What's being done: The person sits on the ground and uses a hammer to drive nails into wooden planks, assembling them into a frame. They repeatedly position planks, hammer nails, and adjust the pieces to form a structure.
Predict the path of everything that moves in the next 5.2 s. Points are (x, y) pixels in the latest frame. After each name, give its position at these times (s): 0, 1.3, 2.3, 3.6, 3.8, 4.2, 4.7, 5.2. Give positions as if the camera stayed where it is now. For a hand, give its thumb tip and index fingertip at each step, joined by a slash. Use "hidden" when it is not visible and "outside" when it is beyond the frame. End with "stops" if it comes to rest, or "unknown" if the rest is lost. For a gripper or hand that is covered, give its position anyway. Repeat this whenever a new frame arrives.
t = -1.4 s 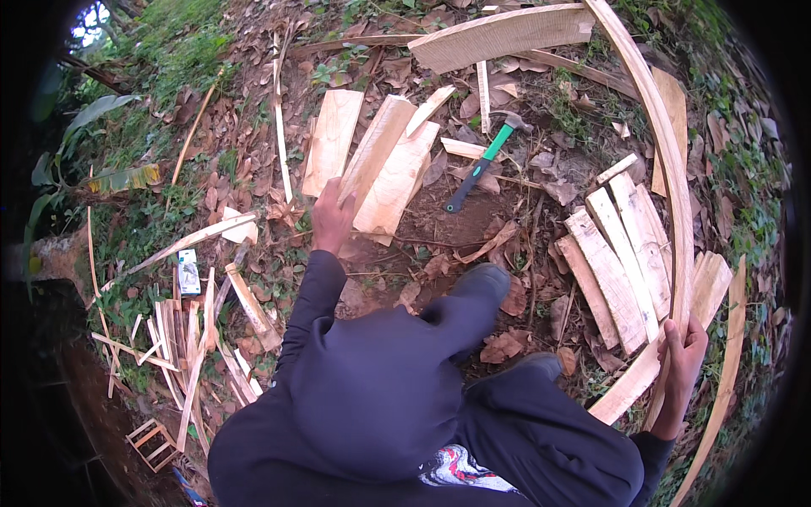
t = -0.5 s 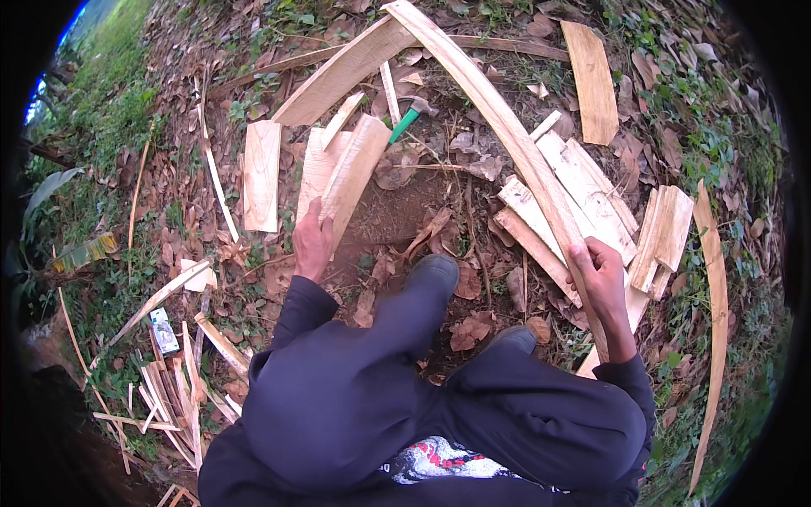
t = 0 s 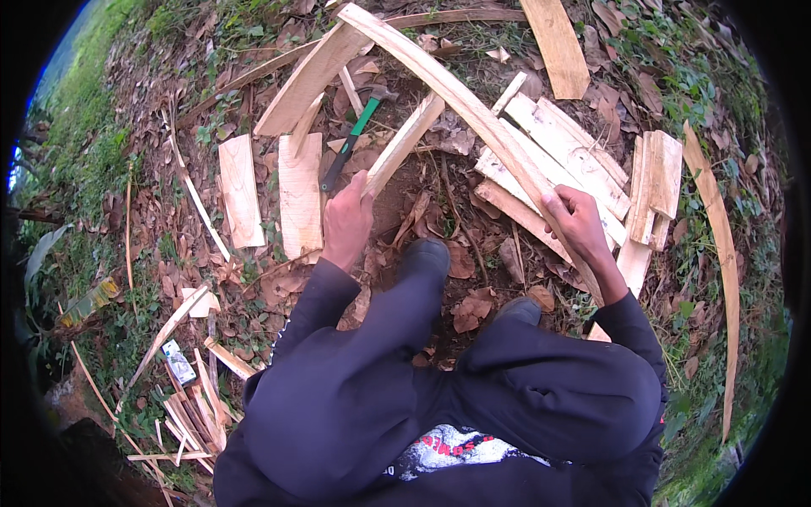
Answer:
long wooden strip with a board nailed to its end: (475, 114) (511, 148) (511, 148) (534, 152) (547, 139) (537, 127) (593, 129) (589, 153)
short wooden plank: (402, 146) (515, 151) (494, 147) (509, 162) (506, 161) (523, 191) (552, 175) (593, 171)
bunch of pale wooden slats: (554, 171) (568, 176) (705, 163) (680, 189) stops
left hand: (371, 193)/(363, 173) (497, 216)/(491, 167) (432, 204)/(449, 172) (439, 204)/(450, 171) (435, 209)/(445, 175) (451, 232)/(470, 200) (470, 218)/(495, 185) (508, 182)/(536, 161)
right hand: (546, 196)/(549, 212) (603, 154)/(612, 138) (748, 169)/(748, 177) (614, 236)/(613, 247) (627, 235)/(625, 247) (635, 261)/(636, 276) (629, 287)/(621, 296) (621, 277)/(616, 283)

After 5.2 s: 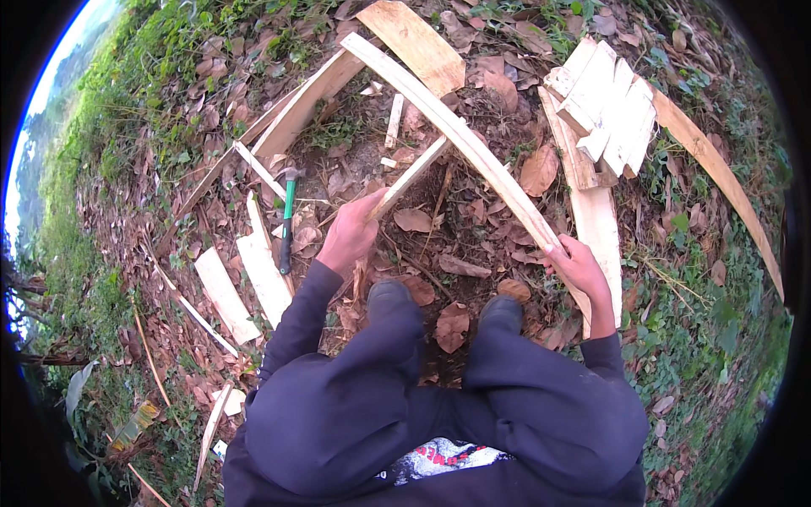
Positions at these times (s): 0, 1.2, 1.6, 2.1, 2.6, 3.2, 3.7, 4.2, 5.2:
long wooden strip with a board nailed to its end: (466, 139) (485, 158) (480, 150) (486, 154) (488, 163) (513, 175) (511, 173) (529, 176) (535, 193)
short wooden plank: (408, 179) (422, 179) (422, 179) (422, 179) (456, 202) (470, 229) (474, 218) (492, 219) (480, 229)
left hand: (369, 222)/(385, 190) (256, 258)/(238, 263) (270, 277)/(250, 286) (327, 244)/(312, 230) (428, 261)/(412, 220) (418, 265)/(417, 236) (424, 257)/(422, 229) (439, 259)/(440, 233) (444, 259)/(437, 241)
right hand: (548, 246)/(549, 253) (609, 318)/(611, 315) (609, 313)/(608, 312) (603, 323)/(605, 316) (605, 323)/(609, 318) (629, 342)/(632, 335) (625, 334)/(622, 328) (643, 333)/(641, 327) (629, 333)/(628, 326)

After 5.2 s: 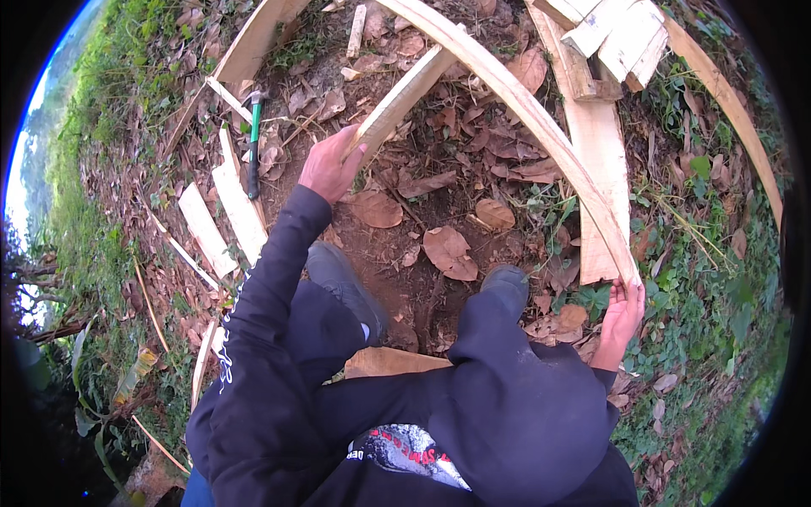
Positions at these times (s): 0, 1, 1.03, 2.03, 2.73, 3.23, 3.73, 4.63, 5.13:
long wooden strip with a board nailed to its end: (507, 86) (517, 98) (516, 94) (461, 44) (471, 33) (433, 23) (479, 63) (433, 23) (486, 66)
short wooden plank: (400, 101) (388, 114) (385, 118) (430, 219) stops
wide short wooden plank: (241, 214) (241, 214) (241, 214) (241, 214) (259, 210) (189, 196) (219, 115) (365, 66) (378, 73)
left hand: (363, 146)/(357, 126) (364, 159)/(359, 139) (363, 160)/(358, 139) (227, 176)/(217, 177) (241, 232)/(234, 231) (161, 231)/(153, 222) (150, 223)/(144, 198) (320, 135)/(304, 122) (345, 114)/(329, 102)
right hand: (636, 282)/(634, 274) (625, 284)/(621, 276) (626, 285)/(622, 278) (637, 291)/(622, 281) (633, 283)/(617, 275) (644, 303)/(630, 296) (644, 294)/(635, 285) (639, 265)/(635, 255) (653, 286)/(649, 282)

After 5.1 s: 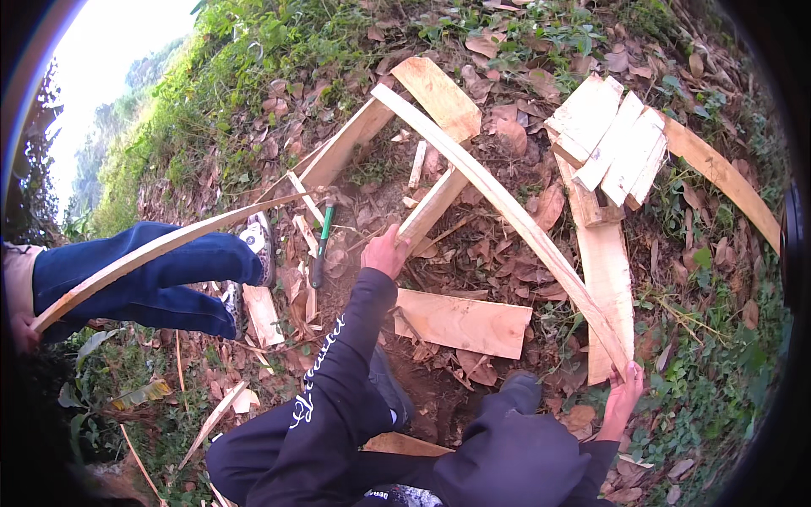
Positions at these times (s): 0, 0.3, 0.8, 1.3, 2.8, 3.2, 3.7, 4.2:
short wooden plank: (461, 323) (461, 323) (461, 323) (461, 323) (461, 323) (461, 323) (479, 327) (480, 304)
wide short wooden plank: (431, 207) (434, 198) (449, 215) (432, 204) (428, 205) (426, 207) (452, 240) (452, 240)
left hand: (407, 239)/(397, 228) (410, 230)/(401, 220) (417, 240)/(414, 228) (409, 232)/(400, 230) (403, 234)/(396, 222) (415, 243)/(405, 227) (439, 324)/(434, 309) (431, 318)/(432, 310)
right hand: (634, 365)/(632, 362) (630, 360)/(627, 358) (630, 355)/(626, 355) (632, 355)/(628, 355) (625, 357)/(621, 358) stops

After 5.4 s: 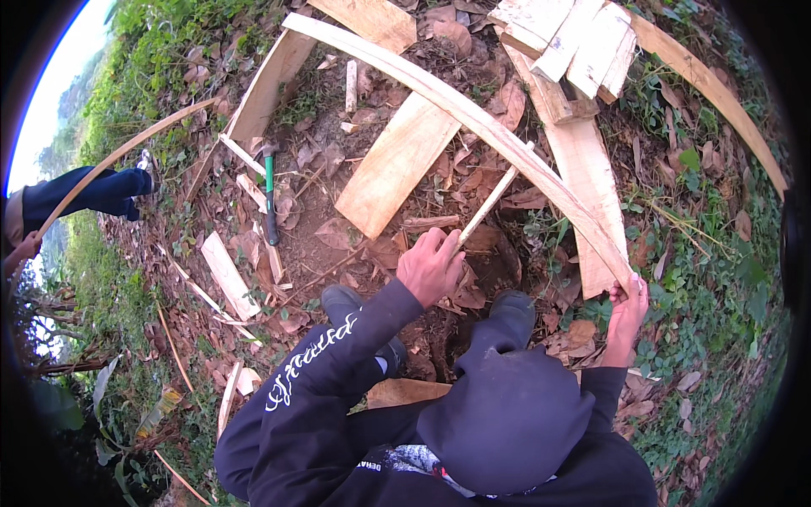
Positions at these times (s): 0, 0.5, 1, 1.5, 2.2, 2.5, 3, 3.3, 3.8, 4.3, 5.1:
short wooden plank: (494, 196) (493, 210) (482, 230) stops
wide short wooden plank: (397, 162) (397, 162) (400, 152) (393, 134) (370, 126) stops
left hand: (459, 255)/(458, 232) (464, 258)/(458, 226) (391, 214)/(379, 177) (357, 187)/(353, 166) (343, 167)/(335, 153) (340, 164)/(331, 146) stops
right hand: (637, 276)/(631, 275) (639, 273)/(632, 272) (643, 278)/(636, 276) (643, 276)/(636, 274) (642, 276)/(635, 272) (650, 279)/(636, 271) (603, 300)/(588, 313) (513, 314)/(523, 340) stops

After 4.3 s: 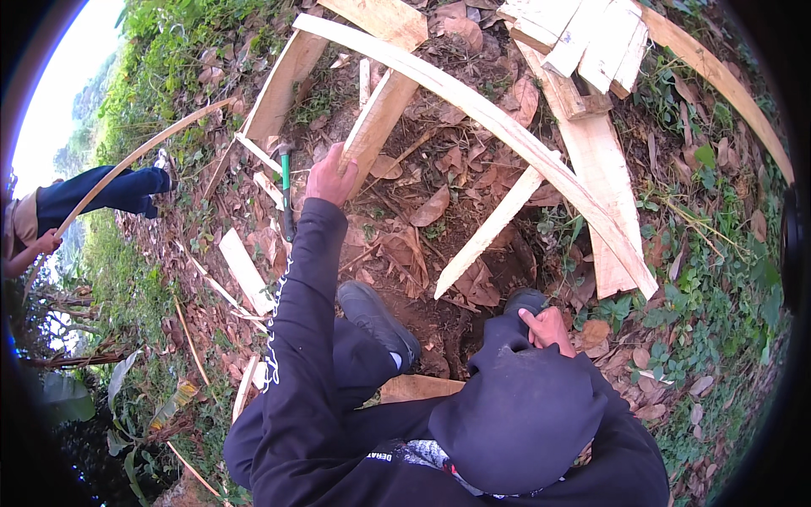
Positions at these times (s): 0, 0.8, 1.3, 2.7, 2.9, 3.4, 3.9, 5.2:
wide short wooden plank: (378, 124) (377, 124) (378, 124) (379, 124) (379, 124) (401, 136) (418, 169) (418, 169)
hammer with green and black handle: (286, 190) (286, 190) (286, 190) (286, 190) (286, 190) (286, 190) (286, 190) (285, 227)
left hand: (354, 159)/(345, 142) (355, 158)/(346, 141) (356, 158)/(348, 141) (357, 163)/(347, 145) (354, 162)/(344, 146) (369, 190)/(365, 163) (390, 293)/(378, 284) (292, 366)/(283, 369)

